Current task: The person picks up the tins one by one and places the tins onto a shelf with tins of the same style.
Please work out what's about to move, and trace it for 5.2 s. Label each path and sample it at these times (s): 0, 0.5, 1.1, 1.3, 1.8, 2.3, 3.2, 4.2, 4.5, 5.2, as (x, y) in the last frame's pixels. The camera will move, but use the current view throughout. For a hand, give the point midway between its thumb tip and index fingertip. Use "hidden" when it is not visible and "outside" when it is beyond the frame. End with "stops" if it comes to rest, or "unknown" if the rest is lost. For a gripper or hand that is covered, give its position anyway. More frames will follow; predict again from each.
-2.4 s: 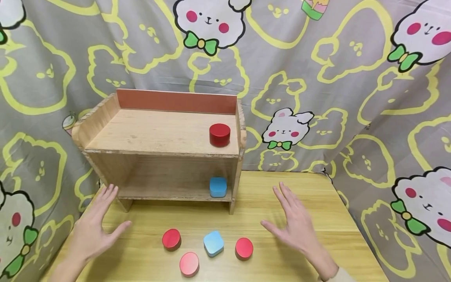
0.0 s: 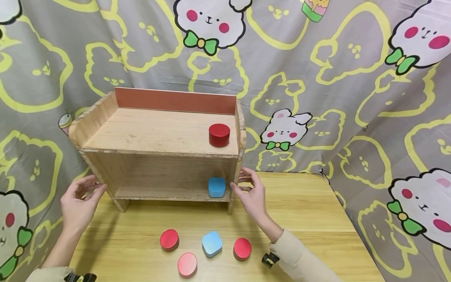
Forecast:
wooden two-tier shelf: (166, 153) (166, 152) (166, 153) (166, 152) (170, 153) (176, 154) (194, 155) (214, 154) (220, 154) (228, 152)
left hand: (98, 183) (99, 182) (98, 182) (99, 182) (103, 183) (109, 184) (126, 185) (146, 184) (152, 183) (160, 181)
right hand: (235, 178) (235, 178) (236, 178) (237, 179) (240, 178) (247, 179) (263, 181) (281, 181) (285, 180) (292, 179)

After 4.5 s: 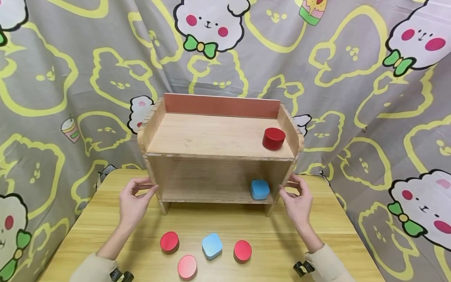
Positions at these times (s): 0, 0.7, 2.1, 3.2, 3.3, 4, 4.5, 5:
round red tin: (169, 242) (169, 242) (169, 242) (169, 242) (169, 242) (170, 242) (173, 238) (179, 230)
left hand: (152, 184) (161, 183) (163, 219) (169, 244) (169, 244) (171, 248) (173, 243) (178, 233)

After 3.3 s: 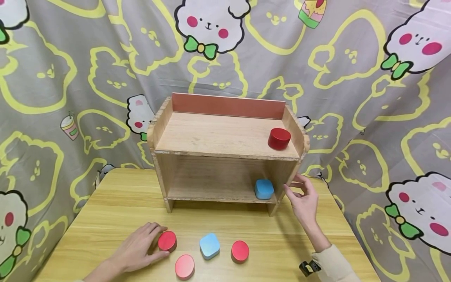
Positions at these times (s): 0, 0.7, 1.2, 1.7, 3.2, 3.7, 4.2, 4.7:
round red tin: (167, 241) (168, 241) (171, 237) (177, 229) (207, 191) (219, 168) (233, 153) (245, 148)
left hand: (167, 243) (169, 247) (171, 242) (177, 232) (206, 195) (218, 173) (232, 157) (244, 152)

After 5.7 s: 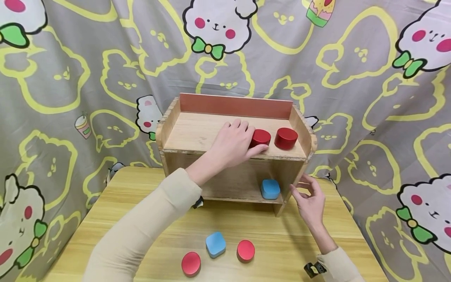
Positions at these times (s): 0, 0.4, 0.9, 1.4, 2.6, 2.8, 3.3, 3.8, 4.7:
left hand: (259, 140) (260, 138) (258, 140) (247, 144) (225, 187) (220, 196) (210, 219) (206, 242) (195, 264)

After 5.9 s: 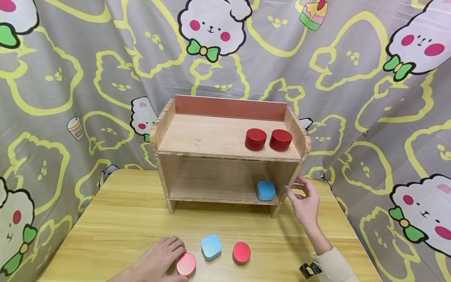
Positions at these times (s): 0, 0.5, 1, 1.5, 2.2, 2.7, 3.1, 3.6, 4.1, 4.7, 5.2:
round red tin: (186, 265) (188, 254) (193, 238) (200, 223) (212, 205) (215, 191) (218, 177) (220, 160) (225, 153) (229, 142) (230, 140)
left hand: (187, 269) (188, 260) (194, 244) (200, 227) (213, 208) (216, 192) (219, 178) (220, 163) (224, 156) (228, 145) (229, 144)

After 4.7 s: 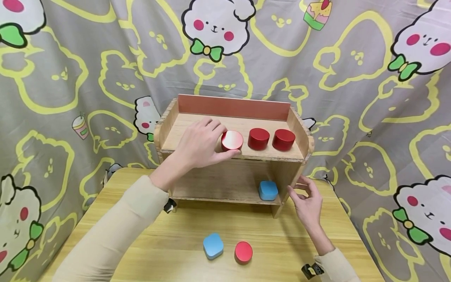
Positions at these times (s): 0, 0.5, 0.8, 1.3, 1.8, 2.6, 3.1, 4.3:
left hand: (231, 144) (232, 143) (232, 142) (232, 140) (233, 137) (224, 141) (217, 156) (210, 214)

